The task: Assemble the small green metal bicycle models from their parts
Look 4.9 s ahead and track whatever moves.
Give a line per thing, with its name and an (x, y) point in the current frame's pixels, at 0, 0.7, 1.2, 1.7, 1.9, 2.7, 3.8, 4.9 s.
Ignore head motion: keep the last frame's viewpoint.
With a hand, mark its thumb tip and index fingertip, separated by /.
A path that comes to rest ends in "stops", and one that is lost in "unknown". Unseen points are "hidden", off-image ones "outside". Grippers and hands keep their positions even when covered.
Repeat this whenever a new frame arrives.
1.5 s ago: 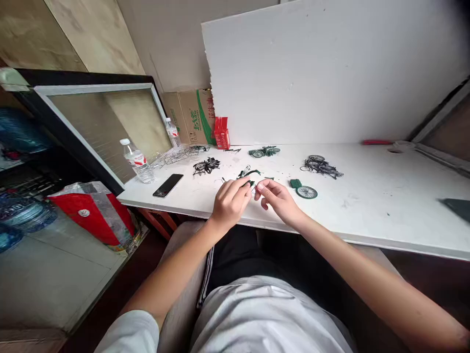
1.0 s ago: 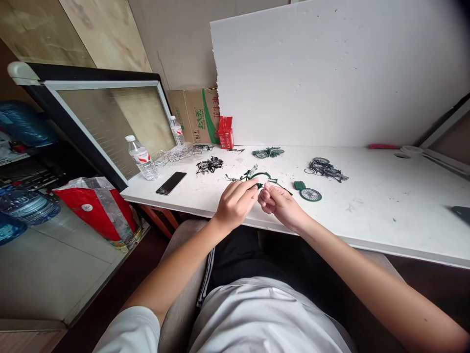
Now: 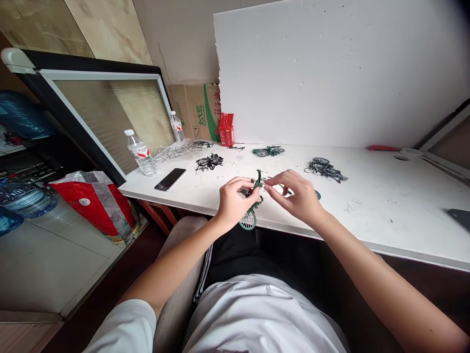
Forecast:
green model bicycle frame with front wheel: (252, 199) (252, 205) (253, 192) (251, 190) (252, 191) (252, 188) (252, 203) (250, 191)
right hand: (268, 188)/(266, 187) (269, 190)/(268, 190) (266, 184)/(269, 199) (265, 191)/(265, 189) (267, 190)/(265, 190) (263, 182)/(269, 198) (268, 191)/(270, 193) (266, 191)/(263, 191)

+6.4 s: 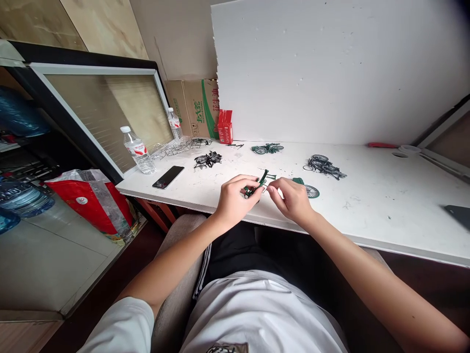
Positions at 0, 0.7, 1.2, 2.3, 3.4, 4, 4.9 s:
green model bicycle frame with front wheel: (254, 189) (254, 199) (259, 192) (257, 185) (258, 183) (256, 185) (253, 185)
right hand: (269, 188)/(270, 192) (271, 188)/(272, 191) (273, 175)/(276, 199) (276, 177)/(272, 191) (271, 181)/(270, 193) (271, 186)/(269, 190) (269, 181)/(270, 184)

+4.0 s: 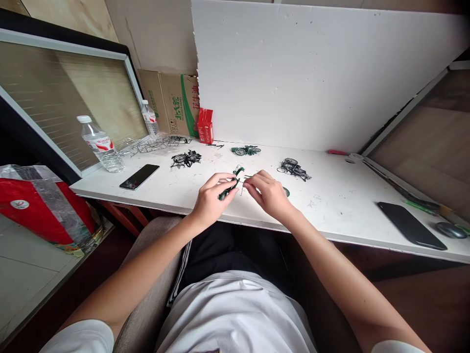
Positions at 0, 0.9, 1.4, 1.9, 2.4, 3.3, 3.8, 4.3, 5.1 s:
right hand: (246, 185)/(244, 190) (244, 181)/(245, 184) (245, 184)/(244, 189) (244, 184)/(241, 190) (246, 178)/(249, 198) (244, 181)/(249, 196) (241, 183)/(240, 191) (244, 189)/(242, 190) (245, 181)/(243, 195)

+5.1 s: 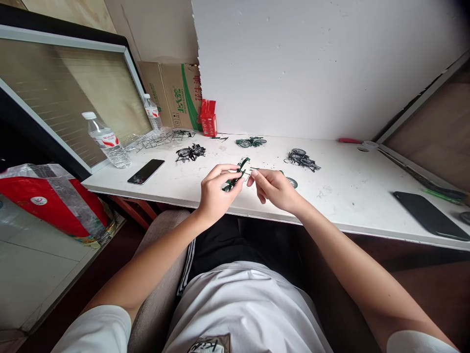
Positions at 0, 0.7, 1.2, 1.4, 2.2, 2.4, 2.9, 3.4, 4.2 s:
green model bicycle frame with front wheel: (236, 177) (237, 179) (236, 179) (236, 179) (238, 189) (239, 188) (241, 173) (238, 172) (243, 174)
left hand: (243, 179)/(245, 176) (246, 180)/(247, 177) (245, 179)/(246, 176) (245, 179)/(246, 176) (244, 178)/(243, 176) (245, 179)/(244, 176) (245, 188)/(251, 184) stops
right hand: (251, 172)/(250, 187) (255, 172)/(255, 191) (253, 174)/(252, 184) (253, 173)/(252, 185) (249, 179)/(247, 178) (251, 176)/(249, 175) (257, 170)/(258, 156) (255, 175)/(248, 158) (255, 172)/(251, 170)

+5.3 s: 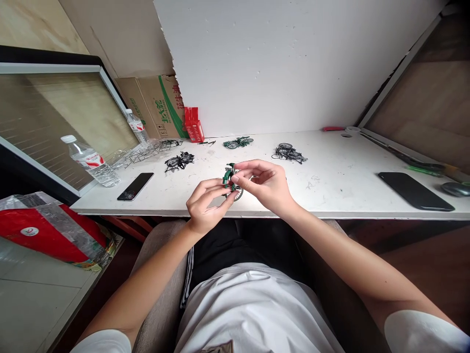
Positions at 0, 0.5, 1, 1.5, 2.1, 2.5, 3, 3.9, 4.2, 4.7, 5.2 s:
green model bicycle frame with front wheel: (231, 181) (231, 181) (229, 178) (231, 178) (231, 178) (231, 178) (230, 177) (227, 177) (229, 177) (224, 176) (222, 175)

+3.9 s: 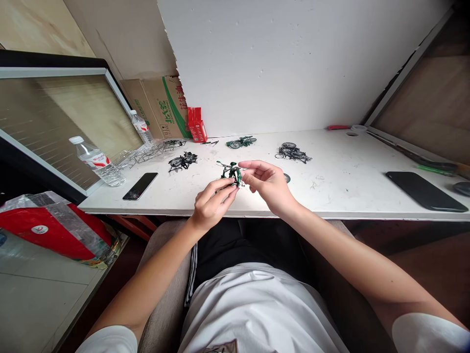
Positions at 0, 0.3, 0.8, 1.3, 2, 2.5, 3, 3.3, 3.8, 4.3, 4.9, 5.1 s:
green model bicycle frame with front wheel: (231, 176) (233, 177) (228, 176) (226, 175) (225, 175) (217, 178) (213, 177) (212, 178) (213, 174) (216, 176) (229, 182) (230, 183)
left hand: (234, 191)/(239, 186) (235, 191)/(238, 185) (232, 189)/(234, 184) (232, 187)/(232, 182) (231, 187)/(229, 188) (224, 190)/(227, 193) (220, 189)/(226, 192) (221, 187)/(224, 189) (221, 186)/(222, 184) (227, 183)/(221, 179) (234, 186)/(229, 182) (232, 186)/(231, 182)
right hand: (239, 174)/(238, 167) (240, 173)/(240, 168) (233, 185)/(235, 164) (237, 180)/(240, 165) (240, 180)/(241, 167) (275, 158)/(273, 158) (273, 170)/(276, 163) (277, 183)/(279, 166) (262, 163)/(262, 158) (233, 191)/(232, 188) (235, 187)/(240, 182) (237, 184)/(243, 181)

